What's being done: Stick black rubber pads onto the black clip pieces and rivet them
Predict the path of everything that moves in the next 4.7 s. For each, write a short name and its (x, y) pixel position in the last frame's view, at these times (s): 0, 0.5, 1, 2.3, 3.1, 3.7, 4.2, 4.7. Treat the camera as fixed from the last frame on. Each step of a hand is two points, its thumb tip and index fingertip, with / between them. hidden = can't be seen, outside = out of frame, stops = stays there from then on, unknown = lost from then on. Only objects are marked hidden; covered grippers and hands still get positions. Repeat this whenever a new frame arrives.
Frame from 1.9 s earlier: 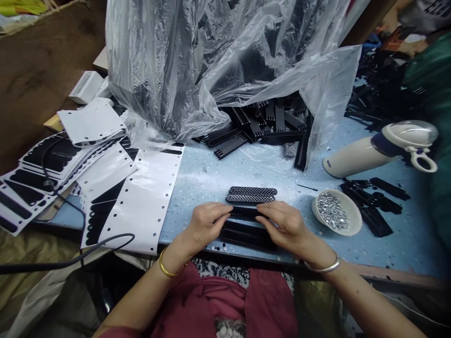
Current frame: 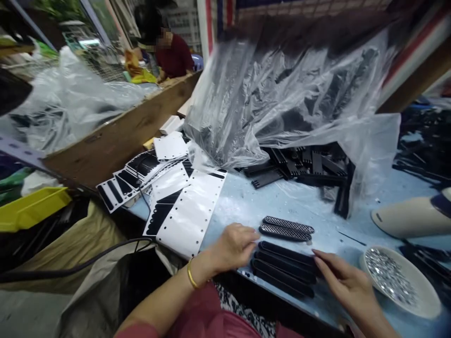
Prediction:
white backing sheet: (193, 211) (203, 232) (206, 216) (181, 221) stops
sheet of black rubber pads: (163, 208) (163, 208) (168, 203) (223, 208) (215, 209) stops
left hand: (249, 236)/(256, 236) (212, 263)/(212, 237) (178, 244)/(174, 215) (203, 269)/(215, 252) (179, 282)/(182, 284) (182, 285)/(188, 285) (176, 269)/(182, 272) (173, 266)/(173, 271)
right hand: (315, 258)/(311, 257) (213, 257)/(205, 245) (204, 224)/(213, 217) (225, 191)/(228, 183) (203, 274)/(203, 260) (206, 284)/(203, 265) (207, 284)/(206, 268) (185, 276)/(183, 265)

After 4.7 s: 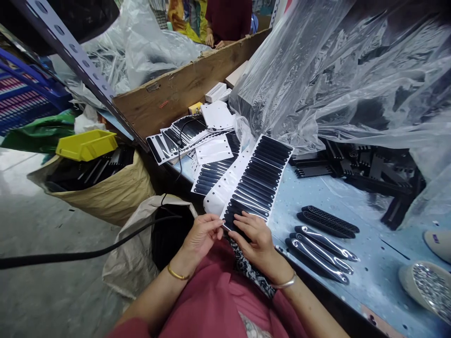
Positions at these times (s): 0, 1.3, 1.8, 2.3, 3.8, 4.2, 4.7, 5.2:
sheet of black rubber pads: (258, 185) (254, 173) stops
black rubber pad: (237, 230) (297, 201) (312, 251) (333, 252) (376, 235) (371, 244) (334, 226) (329, 224)
right hand: (233, 232)/(231, 223) (306, 193)/(291, 192) (302, 248)/(304, 248) (341, 260)/(336, 254) (378, 241)/(374, 236) (377, 251)/(369, 246) (352, 236)/(346, 231) (343, 232)/(336, 228)

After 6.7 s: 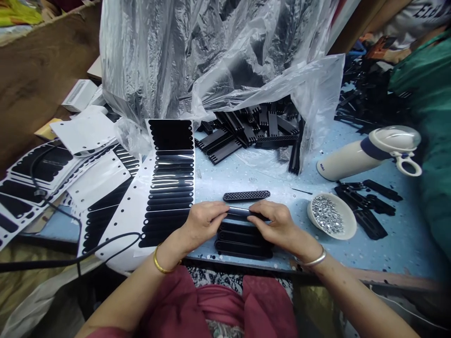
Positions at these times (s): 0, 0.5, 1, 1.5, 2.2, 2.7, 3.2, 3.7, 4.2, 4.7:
sheet of black rubber pads: (170, 182) (170, 182) (170, 182) (170, 182) (170, 182) (178, 194) (178, 199) (181, 199) (181, 200) (175, 196)
black rubber pad: hidden hidden hidden hidden hidden hidden hidden (155, 274) (157, 260) (238, 255)
left hand: (225, 213)/(233, 211) (225, 212)/(232, 214) (225, 212)/(233, 214) (226, 212)/(232, 213) (210, 229)/(218, 221) (130, 285)/(138, 286) (132, 292)/(146, 281) (140, 282)/(151, 274) (133, 282)/(143, 278) (145, 278)/(143, 264)
right hand: (250, 215)/(247, 215) (254, 218)/(251, 213) (260, 214)/(252, 213) (265, 211)/(267, 216) (258, 233)/(254, 232) (161, 264)/(161, 253) (149, 279)/(144, 270) (153, 269)/(145, 270) (156, 255)/(153, 253) (239, 254)/(235, 245)

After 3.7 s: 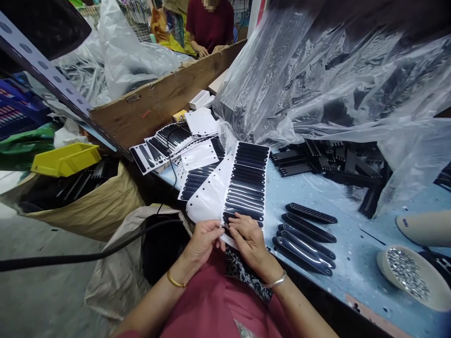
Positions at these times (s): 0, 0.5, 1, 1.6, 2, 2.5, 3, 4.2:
black lattice clip piece: (313, 210) (313, 210) (313, 210) (313, 210) (313, 210) (310, 218) (307, 216) (306, 216)
sheet of black rubber pads: (246, 191) (246, 191) (250, 182) stops
black rubber pad: (231, 232) (246, 220) (330, 240) (334, 233) (334, 232) (316, 214) (312, 213) (311, 212)
left hand: (228, 230)/(229, 231) (222, 228)/(222, 230) (241, 226)/(237, 217) (312, 216)/(305, 215) (294, 210)/(295, 215) (293, 207)/(297, 204) stops
right hand: (232, 228)/(224, 226) (248, 216)/(243, 215) (330, 240)/(327, 232) (359, 250)/(356, 241) (345, 236)/(339, 232) (331, 219)/(325, 215) (325, 217)/(320, 214) (324, 217)/(318, 215)

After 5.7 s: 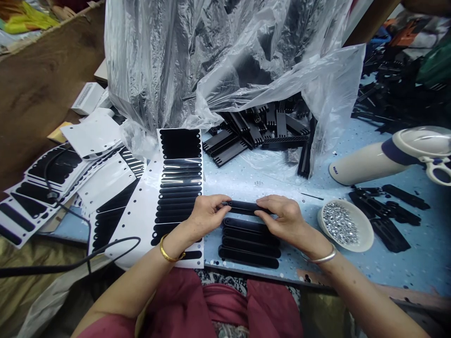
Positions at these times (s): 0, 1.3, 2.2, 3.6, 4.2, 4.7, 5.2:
black lattice clip piece: (245, 208) (248, 208) (256, 211) (246, 208) stops
black rubber pad: (245, 207) (248, 207) (256, 208) (246, 206) (243, 206) stops
left hand: (229, 207)/(233, 200) (231, 205)/(237, 209) (241, 211)/(246, 199) (241, 210)/(246, 210) (247, 205)/(244, 211) (246, 204)/(243, 211) (247, 204)/(239, 211)
right hand: (258, 209)/(254, 208) (264, 214)/(256, 204) (282, 209)/(276, 203) (250, 200)/(258, 209) (246, 200)/(252, 210) (242, 202)/(248, 208) (246, 202)/(250, 210)

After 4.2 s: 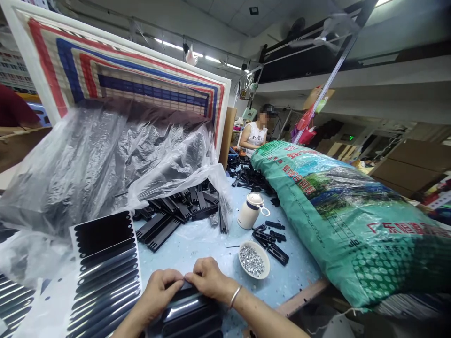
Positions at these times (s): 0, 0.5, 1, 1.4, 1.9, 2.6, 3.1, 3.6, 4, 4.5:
bunch of padded black clip pieces: (192, 326) (192, 326) (192, 326) outside outside outside outside (197, 333) (190, 291) (186, 289)
left hand: (185, 280)/(185, 292) (184, 280)/(183, 292) (184, 279)/(180, 295) (178, 303)/(188, 292) (178, 323)/(188, 299) outside/(171, 320) outside (192, 328)/(182, 318) (175, 302)/(174, 295) (184, 298)/(177, 293)
right hand: (185, 278)/(193, 287) (181, 282)/(189, 288) (185, 280)/(191, 289) (189, 300)/(190, 295) (201, 288)/(193, 289) (209, 272)/(203, 273) (186, 331)/(203, 309) (195, 314)/(200, 300) (200, 275)/(203, 270) (191, 287)/(196, 279)

